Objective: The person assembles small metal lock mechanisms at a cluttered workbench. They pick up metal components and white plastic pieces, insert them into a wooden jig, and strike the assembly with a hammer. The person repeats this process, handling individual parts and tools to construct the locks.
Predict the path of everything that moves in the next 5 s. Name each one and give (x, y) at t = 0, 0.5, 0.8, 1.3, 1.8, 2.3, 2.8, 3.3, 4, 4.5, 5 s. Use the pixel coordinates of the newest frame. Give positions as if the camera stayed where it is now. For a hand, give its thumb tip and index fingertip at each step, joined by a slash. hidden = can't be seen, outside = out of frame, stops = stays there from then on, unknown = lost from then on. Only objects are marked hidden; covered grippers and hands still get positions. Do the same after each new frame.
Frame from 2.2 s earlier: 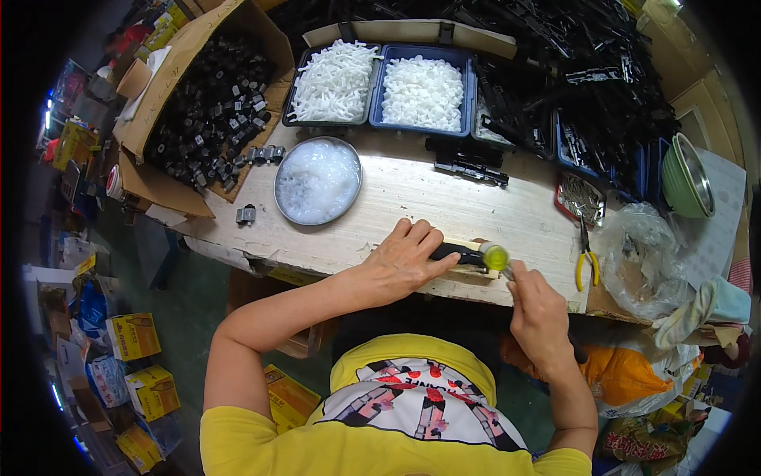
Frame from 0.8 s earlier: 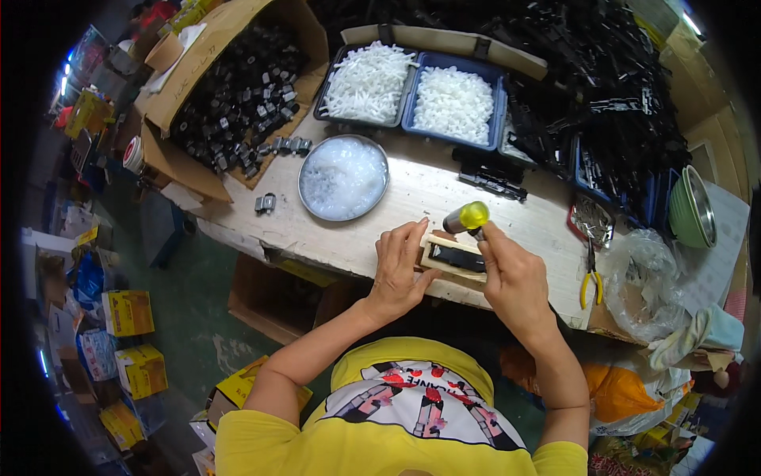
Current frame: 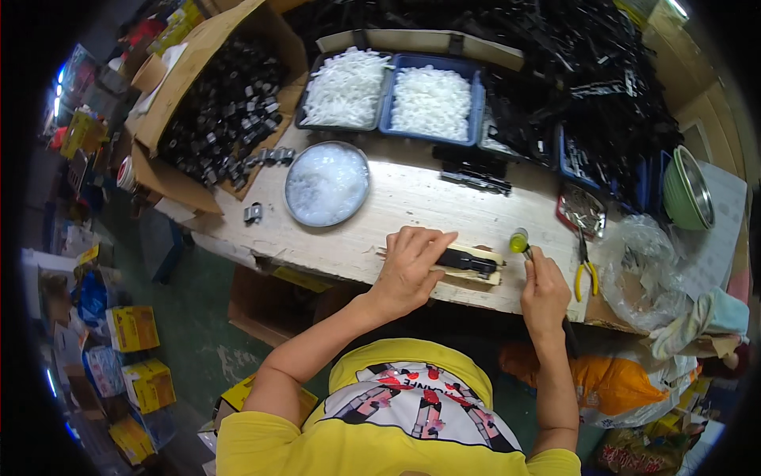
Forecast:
yellow-handled pliers: (585, 263) (586, 259) (550, 272) (473, 288) (435, 309) (589, 257) stops
black plastic lock assembly: (461, 261) (451, 229) (442, 253) (422, 274) (363, 318) hidden hidden hidden hidden hidden hidden
black plastic lock housing: (476, 181) (476, 181) (476, 181) (476, 181) (476, 181) (476, 181) (471, 176) (470, 249) (438, 256) (449, 257) (461, 259)
small gray and black metal component: (256, 212) (256, 212) (256, 212) (256, 212) (256, 212) (256, 212) (256, 202) (276, 241) (364, 252) (426, 251) (430, 253)
small gray and black metal component: (247, 215) (247, 215) (247, 215) (247, 215) (247, 215) (255, 205) (263, 196) (280, 210) stops
left hand: (434, 274)/(449, 233) (433, 210)/(439, 186) (448, 250)/(451, 234) (443, 272)/(440, 252) (388, 292)/(400, 300) (266, 219)/(255, 210) (269, 205)/(259, 199) (293, 236)/(280, 221) (369, 262)/(367, 244) (426, 257)/(424, 245) (423, 248)/(420, 241)
right hand: (531, 268)/(532, 252) (579, 268)/(587, 266) (537, 277)/(546, 275) (469, 302)/(478, 291) (444, 321)/(454, 309) (582, 258)/(592, 259) (479, 198)/(476, 186) (488, 267)/(479, 256) (453, 266)/(447, 252) (455, 261)/(455, 246) (506, 228)/(504, 223)

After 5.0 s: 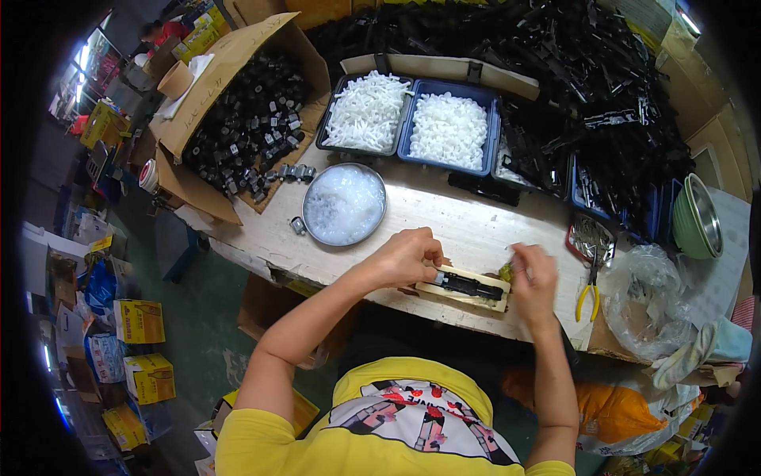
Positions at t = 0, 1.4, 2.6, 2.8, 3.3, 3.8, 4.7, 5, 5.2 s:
small white plastic piece: hidden (485, 255) (469, 273) (468, 273) (466, 266) (457, 267) (450, 277) (448, 280) (447, 282)
left hand: (434, 272)/(432, 266) (487, 264)/(489, 250) (470, 279)/(478, 257) (467, 278)/(477, 256) (467, 274)/(471, 255) (453, 274)/(461, 258) (446, 283)/(446, 268) (451, 283)/(454, 262) (504, 185)/(503, 186)
right hand: (516, 258)/(514, 252) (495, 268)/(493, 262) (486, 279)/(482, 269) (485, 279)/(482, 271) (478, 273)/(474, 263) (462, 274)/(465, 268) (462, 286)/(457, 278) (536, 252)/(538, 248) (582, 243)/(585, 239)

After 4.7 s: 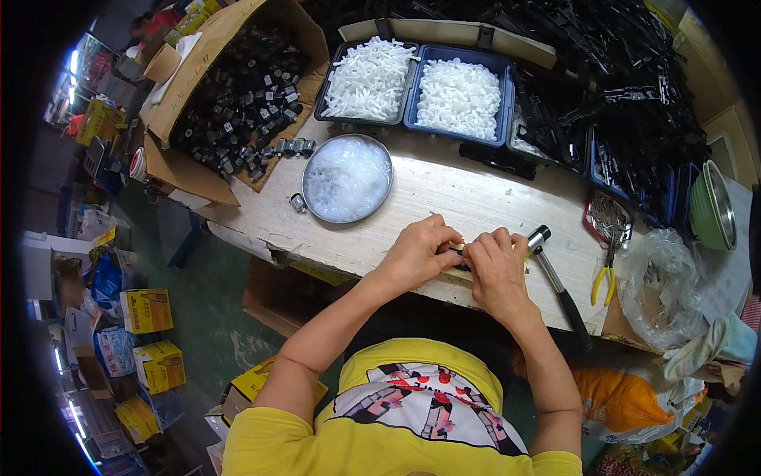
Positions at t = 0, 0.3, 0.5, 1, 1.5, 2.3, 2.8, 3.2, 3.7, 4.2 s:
small white plastic piece: hidden hidden hidden hidden hidden hidden (513, 252) (496, 258) (484, 257) (472, 258)
thin metal pin: hidden hidden hidden hidden hidden hidden (535, 237) (503, 249) (485, 253) hidden
left hand: (457, 261)/(457, 245) (462, 261)/(465, 238) (517, 156)/(516, 157) (515, 141)/(517, 140) (500, 145)/(506, 149) (522, 151)/(521, 145) (503, 246)/(512, 239) (486, 263)/(493, 255) (472, 264)/(482, 257) (456, 265)/(467, 251)
right hand: (473, 263)/(469, 256) (552, 229)/(554, 225) (598, 221)/(600, 216) (600, 217)/(601, 214) (595, 224)/(596, 217) (590, 226)/(591, 221) (542, 238)/(540, 233) (510, 245)/(506, 242) (486, 253)/(486, 249) (484, 269)/(485, 264)

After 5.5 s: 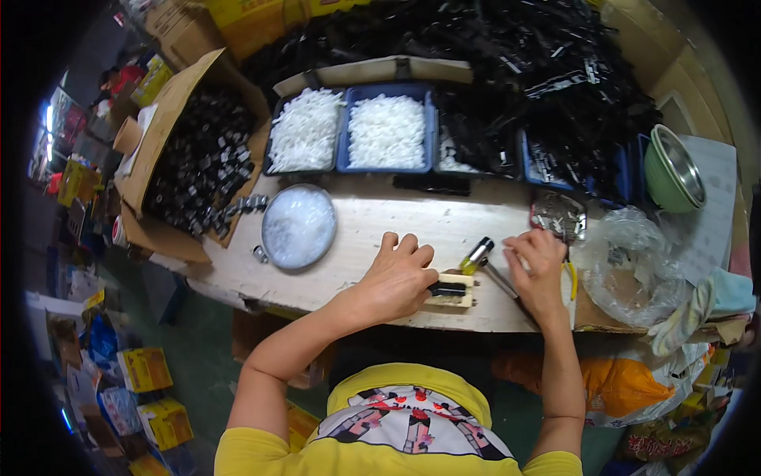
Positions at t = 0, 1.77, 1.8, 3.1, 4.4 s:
small white plastic piece: hidden (501, 243) (497, 249) (424, 285) hidden
left hand: (423, 291)/(426, 282) (505, 244)/(508, 235) (497, 257)/(502, 245) (414, 283)/(415, 272) (427, 293)/(425, 278)
right hand: (509, 256)/(508, 247) (527, 242)/(526, 244) (518, 248)/(518, 250) (448, 286)/(447, 282) (529, 265)/(532, 262)

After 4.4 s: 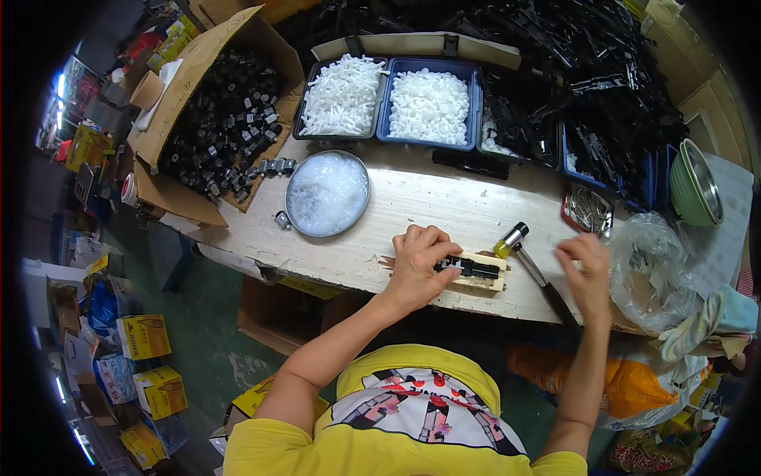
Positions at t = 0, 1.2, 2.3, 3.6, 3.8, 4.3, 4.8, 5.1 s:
thin white plastic rod: hidden (350, 115) (329, 106) (339, 203) (425, 235) (440, 245) hidden hidden
gray metal spring: hidden hidden hidden hidden (473, 253) (460, 252) (481, 266) (486, 271)
left hand: (456, 274)/(456, 259) (353, 122)/(352, 114) (327, 105)/(333, 100) (337, 199)/(340, 194) (413, 227)/(418, 221) (435, 236)/(438, 232) (445, 252)/(446, 237) (455, 276)/(457, 252)
right hand: (558, 256)/(561, 253) (620, 281)/(623, 280) (627, 260)/(628, 251) (544, 267)/(547, 255) (486, 268)/(487, 255) (477, 270)/(474, 259) (497, 277)/(497, 264) (504, 279)/(503, 267)

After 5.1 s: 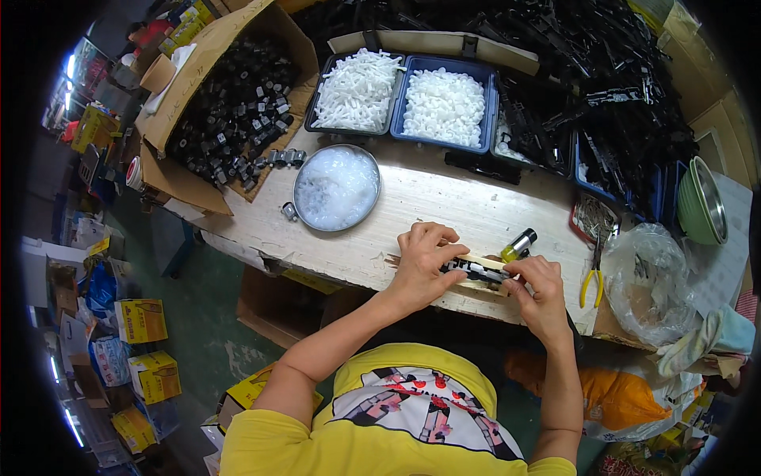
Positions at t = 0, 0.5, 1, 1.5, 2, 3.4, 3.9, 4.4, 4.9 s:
hammer with yellow tip and black handle: (546, 286) (546, 286) (546, 286) (546, 286) (546, 286) (546, 286) (546, 286) (538, 273) (511, 297)
thin white plastic rod: hidden hidden hidden hidden hidden (409, 276) (403, 256) hidden hidden
black plastic cover: hidden hidden hidden hidden (541, 141) (460, 264) (451, 261) (473, 269) (471, 266)
left hand: (460, 278)/(463, 254) (463, 279)/(465, 257) (459, 279)/(461, 274) (457, 281)/(461, 274) (455, 282)/(459, 277) (401, 266)/(412, 259) (405, 261)/(408, 249) (440, 277)/(468, 269) (438, 281)/(469, 270)
right hand: (509, 284)/(509, 272) (502, 283)/(501, 270) (507, 288)/(500, 278) (509, 261)/(503, 251) (542, 148)/(547, 136) (470, 281)/(472, 255) (455, 277)/(455, 253) (538, 285)/(543, 264) (521, 310)/(523, 292)

